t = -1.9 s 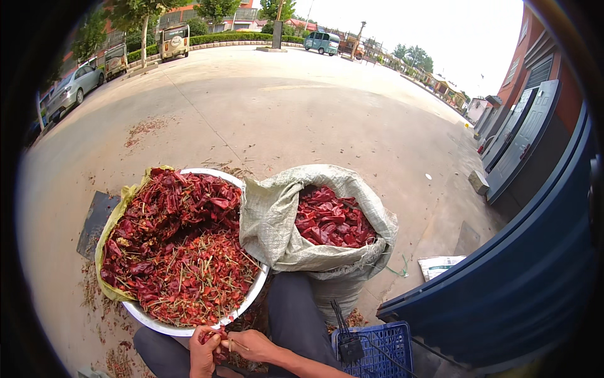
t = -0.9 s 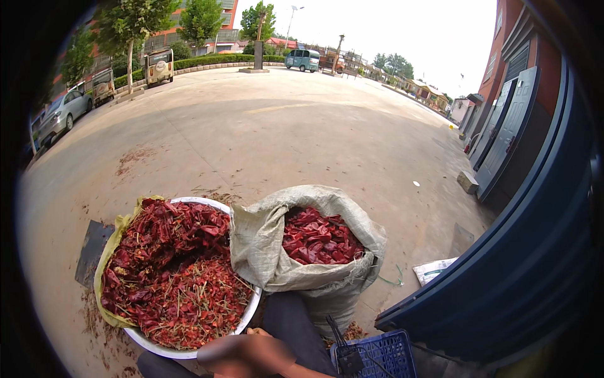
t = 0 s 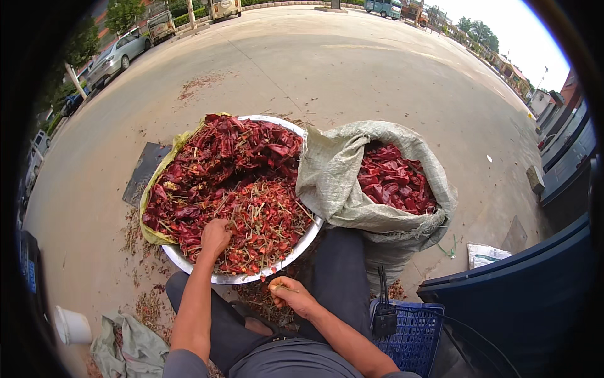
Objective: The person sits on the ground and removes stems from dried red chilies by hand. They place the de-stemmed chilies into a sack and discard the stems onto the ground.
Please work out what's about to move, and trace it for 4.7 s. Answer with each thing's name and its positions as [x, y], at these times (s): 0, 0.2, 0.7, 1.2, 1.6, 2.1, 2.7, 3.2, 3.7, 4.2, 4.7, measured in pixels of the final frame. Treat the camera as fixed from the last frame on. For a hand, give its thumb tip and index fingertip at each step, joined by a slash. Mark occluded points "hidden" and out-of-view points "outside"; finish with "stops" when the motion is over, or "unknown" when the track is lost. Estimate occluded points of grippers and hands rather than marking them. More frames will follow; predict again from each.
handful of dried red chilies: hidden [216, 226] [223, 243] [234, 265] [239, 279] [244, 282] [250, 292] [248, 294] [247, 297] [248, 301] hidden
thin dry chili stem: [290, 289] [294, 289] [291, 289] [285, 281] [283, 289] [287, 288] [282, 294] [280, 299] [275, 303] hidden hidden
left hand: [228, 232]/[222, 223] [225, 225]/[218, 225] [226, 238]/[223, 225] [233, 260]/[237, 249] [253, 277]/[250, 267] [257, 280]/[255, 273] [259, 292]/[258, 284] [257, 291]/[256, 290] [257, 291]/[256, 290] [256, 295]/[256, 294] [260, 311]/[258, 307]
right hand: [271, 287]/[268, 288] [272, 286]/[270, 290] [270, 286]/[271, 291] [263, 275]/[260, 284] [262, 281]/[259, 277] [269, 280]/[268, 275] [266, 289]/[265, 283] [265, 291]/[265, 285] [264, 291]/[267, 287] [265, 299]/[263, 291] [266, 313]/[271, 309]

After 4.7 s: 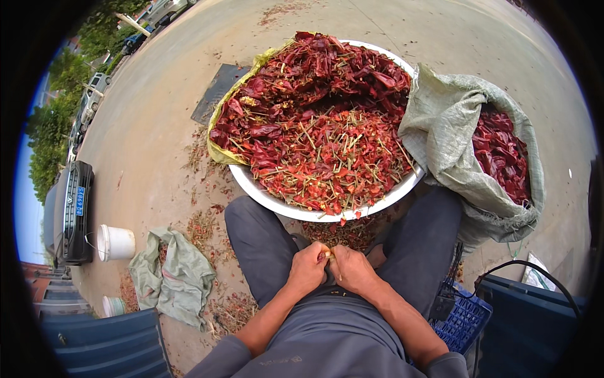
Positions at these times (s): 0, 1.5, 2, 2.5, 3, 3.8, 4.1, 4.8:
handful of dried red chilies: hidden [284, 166] [306, 172] [317, 130] [327, 148] [317, 146] [312, 147] [330, 155]
thin dry chili stem: hidden [351, 252] [361, 198] [353, 137] [347, 138] [345, 146] [353, 148] [354, 168]
left hand: [326, 256]/[325, 251] [291, 164]/[290, 158] [327, 176]/[320, 156] [331, 137]/[325, 122] [326, 151]/[334, 122] [329, 159]/[329, 126] [330, 164]/[337, 141] [330, 168]/[337, 133]
right hand: [332, 260]/[338, 257] [336, 241]/[334, 240] [339, 181]/[334, 185] [350, 137]/[353, 133] [326, 131]/[327, 130] [322, 140]/[324, 140] [319, 143]/[317, 148] [334, 155]/[335, 147]

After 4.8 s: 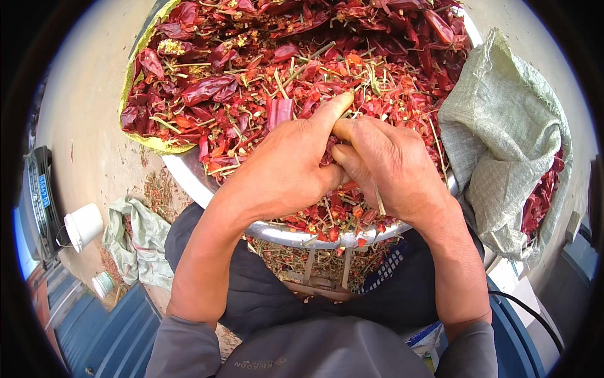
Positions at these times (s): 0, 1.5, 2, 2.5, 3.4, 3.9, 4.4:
handful of dried red chilies: [332, 151] hidden hidden [304, 123] [326, 125] [305, 102] hidden
thin dry chili stem: [377, 197] [403, 209] [387, 151] [387, 146] [383, 148] [502, 137] [430, 135]
left hand: [330, 171]/[346, 101] [307, 163]/[305, 139] [293, 164]/[298, 155] [313, 117]/[318, 97] [338, 127]/[337, 110] [324, 109]/[310, 97] [280, 119]/[266, 106]
right hand: [342, 158]/[346, 143] [351, 224]/[363, 214] [341, 144]/[352, 137] [336, 131]/[337, 129] [348, 115]/[370, 127] [457, 74]/[444, 92] [381, 119]/[366, 120]

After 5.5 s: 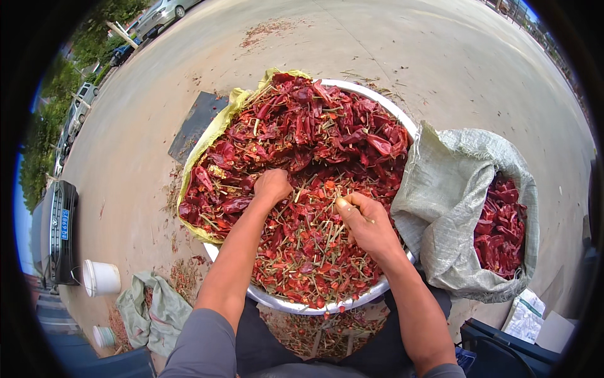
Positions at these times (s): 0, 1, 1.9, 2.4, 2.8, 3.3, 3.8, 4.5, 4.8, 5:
pale woven sack of chilies: [467, 213] [467, 213] [481, 222] [480, 217] [476, 213] [471, 211] stops
thin dry chili stem: [366, 218] [352, 223] hidden hidden hidden hidden hidden hidden hidden hidden
left hand: [290, 187]/[284, 178] [298, 207]/[294, 197] [471, 181]/[470, 172] [493, 223]/[504, 205] [478, 190]/[485, 176] [265, 196]/[265, 173] [266, 213]/[270, 209] [303, 220]/[307, 210] [312, 226]/[316, 214] [312, 228]/[315, 215]
right hand: [341, 202]/[340, 215] [322, 212]/[319, 218] [315, 241]/[316, 232] [308, 247]/[308, 237] [303, 239]/[301, 229] [312, 343]/[277, 322] [285, 298]/[273, 286] [491, 190]/[493, 190] [508, 185]/[509, 176] [504, 185]/[505, 177]

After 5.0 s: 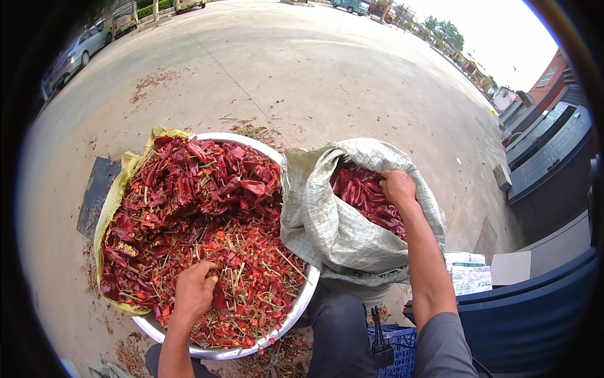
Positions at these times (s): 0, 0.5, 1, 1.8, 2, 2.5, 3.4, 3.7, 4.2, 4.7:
long dark red dried chili: [218, 295] [220, 297] [219, 297] [219, 299] [220, 299] [221, 302] [219, 300] [221, 293] [200, 258] [200, 268]
left hand: [214, 279]/[213, 267] [217, 279]/[216, 268] [216, 280]/[216, 269] [218, 281]/[218, 271] [219, 282]/[219, 272] [222, 284]/[222, 275] [219, 282]/[221, 274] [213, 274]/[215, 266] [181, 257]/[178, 249] [198, 272]/[195, 258]
right hand: [384, 182]/[383, 174] [379, 188]/[380, 186] [381, 166]/[374, 158] [386, 175]/[386, 167] [384, 151]/[383, 139] [398, 173]/[400, 167] [390, 162]/[390, 151] [350, 191]/[353, 190] [211, 260]/[211, 255] [206, 262]/[207, 263]

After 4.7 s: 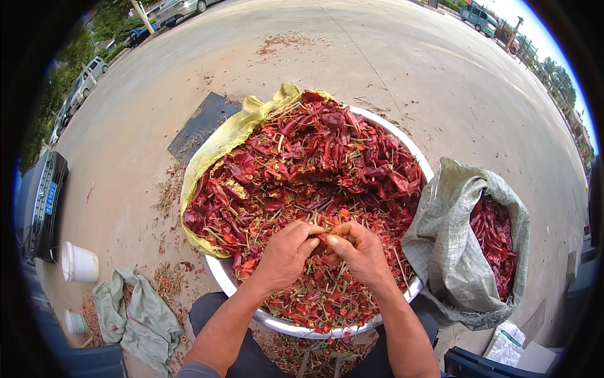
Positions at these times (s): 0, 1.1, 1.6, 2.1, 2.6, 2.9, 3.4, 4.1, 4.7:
long dark red dried chili: [319, 240] [304, 246] hidden hidden hidden hidden hidden hidden hidden
pointed dried red chili: hidden hidden hidden hidden [322, 238] [312, 274] [312, 269] [301, 255] [310, 266]
left hand: [316, 244]/[320, 228] [314, 228]/[311, 218] [314, 223]/[319, 210] [311, 232]/[319, 225] [329, 243]/[331, 231] [329, 245]/[331, 234] [327, 241]/[333, 227] [312, 225]/[311, 213] [326, 232]/[328, 232]
right hand: [329, 237]/[328, 237] [349, 265]/[341, 269] [349, 247]/[345, 247] [358, 229]/[355, 230] [341, 232]/[337, 235] [339, 232]/[334, 241] [336, 236]/[327, 251] [338, 237]/[334, 236] [332, 242]/[328, 240]

